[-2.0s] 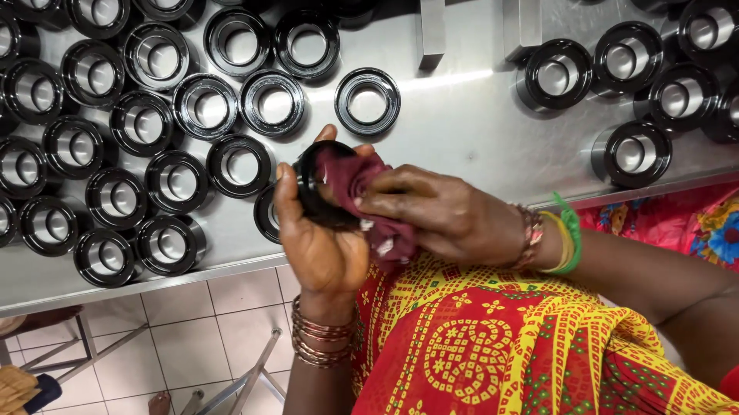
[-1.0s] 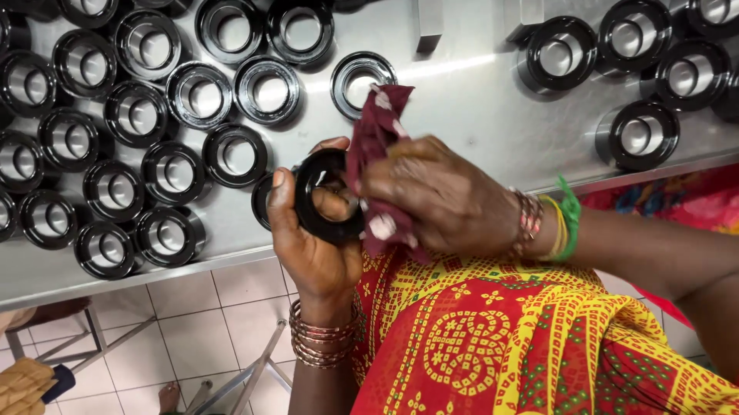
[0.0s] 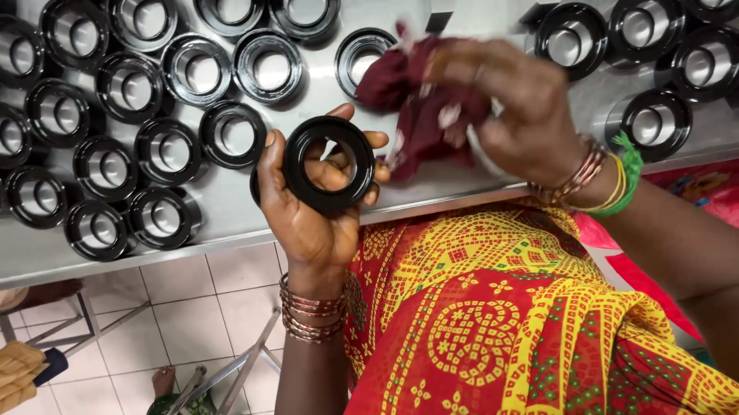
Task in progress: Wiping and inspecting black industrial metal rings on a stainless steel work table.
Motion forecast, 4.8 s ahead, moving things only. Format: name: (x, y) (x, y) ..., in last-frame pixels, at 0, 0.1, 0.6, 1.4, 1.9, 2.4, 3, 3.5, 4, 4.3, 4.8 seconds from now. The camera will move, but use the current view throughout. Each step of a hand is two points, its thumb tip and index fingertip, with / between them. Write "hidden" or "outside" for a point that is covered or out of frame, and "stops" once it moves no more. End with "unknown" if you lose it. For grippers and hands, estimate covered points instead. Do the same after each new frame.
maroon patterned cloth: (425, 101) (426, 82) (378, 127) (402, 133) (391, 128) (500, 116) (533, 71) (380, 107) (386, 112) (400, 141) (395, 121)
black metal ring: (329, 164) (339, 161) (352, 162) (369, 180) (383, 192) (390, 168) hidden hidden hidden hidden hidden
black metal ring: (367, 63) (367, 63) (367, 63) (367, 63) (367, 63) (367, 63) (381, 73) (431, 163) (425, 160) (429, 162) (435, 162)
left hand: (262, 140)/(348, 113) (273, 134)/(361, 113) (308, 148)/(359, 119) (314, 151)/(374, 130) (335, 148)/(389, 143) (428, 171)/(380, 118) (409, 104)/(382, 97) (413, 182)/(403, 149) (419, 194)/(412, 156) (417, 191)/(410, 156) (425, 193)/(413, 155)
right hand: (478, 93)/(437, 72) (474, 76)/(434, 46) (395, 181)/(375, 128) (422, 140)/(382, 115) (379, 176)/(366, 127) (501, 91)/(513, 53) (582, 27)/(573, 9) (402, 169)/(380, 116) (405, 151)/(387, 113) (408, 147)/(394, 91) (398, 160)/(398, 98)

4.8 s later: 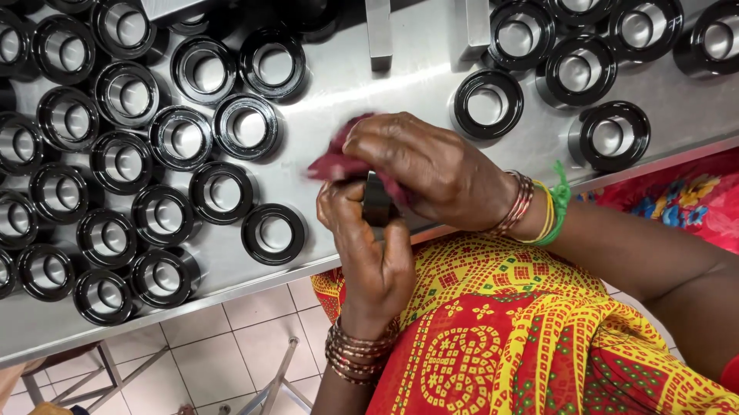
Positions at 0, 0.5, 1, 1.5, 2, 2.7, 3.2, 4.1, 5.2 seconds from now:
maroon patterned cloth: (349, 158) (391, 174) (385, 144) (426, 250) (507, 139) (457, 76) (367, 156) (359, 163) (390, 165)
black metal ring: (376, 198) (360, 158) (345, 203) (388, 204) (337, 116) (332, 122) stops
black metal ring: (273, 234) (273, 234) (273, 234) (273, 234) (273, 234) (285, 216) (363, 194) (359, 201) (332, 206)
left hand: (394, 218)/(375, 184) (338, 196)/(335, 151) (284, 183)/(347, 157) (405, 200)/(362, 148) (376, 123)/(330, 82) (305, 221)/(283, 223) (373, 230)/(340, 184) (379, 227)/(334, 182) (270, 192)/(333, 165)
right hand: (360, 192)/(346, 139) (370, 181)/(366, 142) (397, 182)/(367, 111) (370, 231)/(355, 199) (490, 145)/(469, 101) (477, 83)/(470, 49) (366, 199)/(337, 140) (363, 201)/(335, 147) (380, 183)/(339, 128)

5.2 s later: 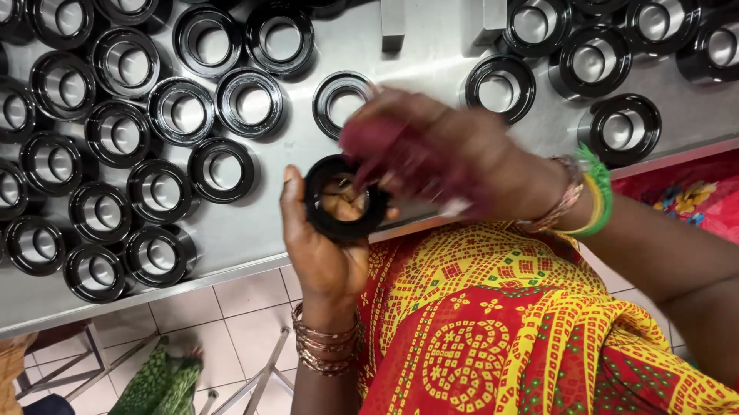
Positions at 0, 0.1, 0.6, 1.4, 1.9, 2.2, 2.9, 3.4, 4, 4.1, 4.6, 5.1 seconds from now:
maroon patterned cloth: (410, 159) (346, 217) (445, 289) (446, 96) (441, 62) (324, 210) (383, 139) (368, 150) (392, 142) (396, 142) (373, 193) (371, 227)
black metal ring: (345, 198) (362, 229) (366, 228) (312, 204) stops
black metal ring: (222, 171) (222, 171) (222, 171) (233, 170) (239, 169) (345, 225) (361, 176) (362, 191) (364, 183) (367, 184) (335, 172) (356, 182)
left hand: (279, 179)/(346, 155) (311, 197)/(326, 164) (399, 232)/(352, 163) (283, 190)/(240, 163) (259, 191)/(248, 174) (353, 220)/(333, 194) (379, 212)/(361, 185) (381, 216)/(366, 178) (379, 218)/(369, 193) (385, 213)/(370, 192) (312, 169)/(341, 145) (363, 159)/(384, 149)
right hand: (395, 177)/(361, 116) (373, 185)/(316, 155) (403, 262)/(383, 258) (443, 86)/(441, 101) (417, 114)/(417, 75) (329, 194)/(298, 158) (366, 185)/(342, 145) (379, 179)/(345, 131) (386, 182)/(382, 132) (388, 188)/(378, 145) (385, 198)/(382, 153) (393, 222)/(333, 176)

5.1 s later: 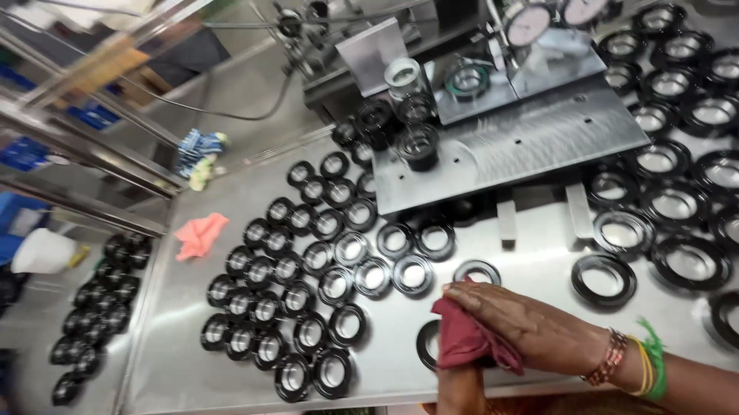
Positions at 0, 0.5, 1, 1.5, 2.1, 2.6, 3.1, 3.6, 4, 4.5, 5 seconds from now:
maroon patterned cloth: (471, 337) (544, 373) (546, 262) (537, 262) (518, 234) (478, 269) (461, 281) (459, 281) (481, 276) (497, 322) (503, 235)
black metal ring: (465, 306) (483, 305) (380, 338) (382, 332) stops
black metal ring: (412, 274) (412, 274) (412, 274) (412, 274) (428, 260) (463, 279) (459, 286) (459, 289) (464, 285) (459, 281) (446, 278)
left hand: (473, 297)/(491, 294) (514, 322)/(470, 259) (403, 330)/(370, 308) (407, 313)/(383, 300) (427, 274)/(431, 267) (467, 321)/(461, 291) (468, 311)/(459, 281) (471, 311)/(459, 281) (474, 318)/(466, 297) (463, 308)/(460, 290) (435, 302)/(431, 284)
right hand: (492, 344)/(447, 292) (506, 355)/(490, 349) (524, 244)/(521, 244) (526, 255)/(529, 254) (497, 276)/(487, 247) (453, 281)/(443, 255) (472, 302)/(452, 262) (466, 294)/(453, 254) (467, 308)/(452, 267) (466, 289)/(457, 300) (503, 269)/(488, 262)

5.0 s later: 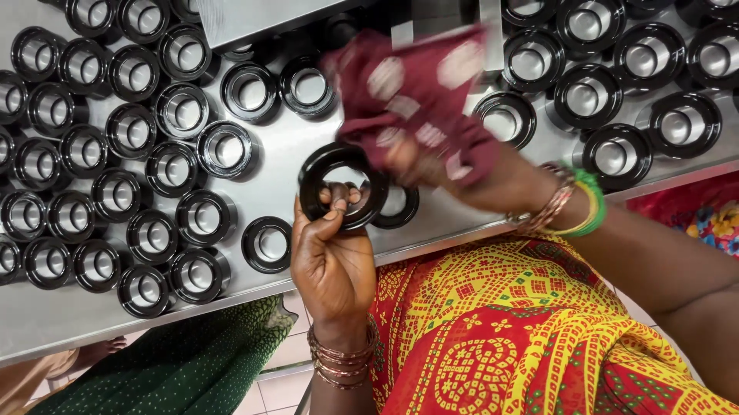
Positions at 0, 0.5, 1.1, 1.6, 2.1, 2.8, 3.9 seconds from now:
maroon patterned cloth: (413, 104) (397, 160) (395, 177) (467, 156) (468, 117) (378, 164) (385, 161)
black metal ring: (343, 187) (348, 202) (376, 202) (300, 151) (317, 162) stops
black metal ring: (308, 86) (308, 86) (308, 86) (308, 86) (317, 81) (388, 195) (394, 198)
left hand: (332, 215)/(322, 191) (299, 184)/(335, 152) (393, 194)/(366, 156) (335, 143)/(291, 126) (338, 119)/(320, 87) (399, 207)/(398, 181) (406, 211)/(398, 184)
right hand: (417, 155)/(394, 144) (380, 207)/(362, 180) (371, 217)/(372, 193) (459, 108)/(437, 131) (480, 145)/(470, 93) (374, 184)/(363, 132) (384, 181)/(377, 132)

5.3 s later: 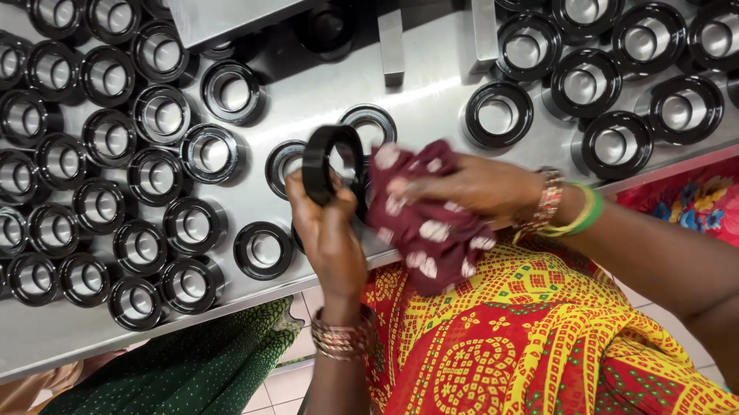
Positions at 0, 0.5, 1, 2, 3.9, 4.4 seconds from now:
maroon patterned cloth: (427, 217) (496, 146) (491, 137) (376, 126) (387, 195) hidden
black metal ring: (334, 165) (302, 106) (307, 110) (318, 118) stops
black metal ring: (327, 29) (327, 29) (339, 41) (384, 169) (331, 197) (376, 246)
left hand: (340, 188)/(332, 171) (327, 118)/(310, 115) (357, 75)/(342, 49) (391, 211)/(381, 177) (313, 186)/(323, 170) (318, 190)/(369, 193)
right hand: (402, 190)/(394, 195) (507, 154)/(479, 115) (524, 135)/(483, 106) (362, 171)/(355, 148) (390, 222)/(358, 165) unknown

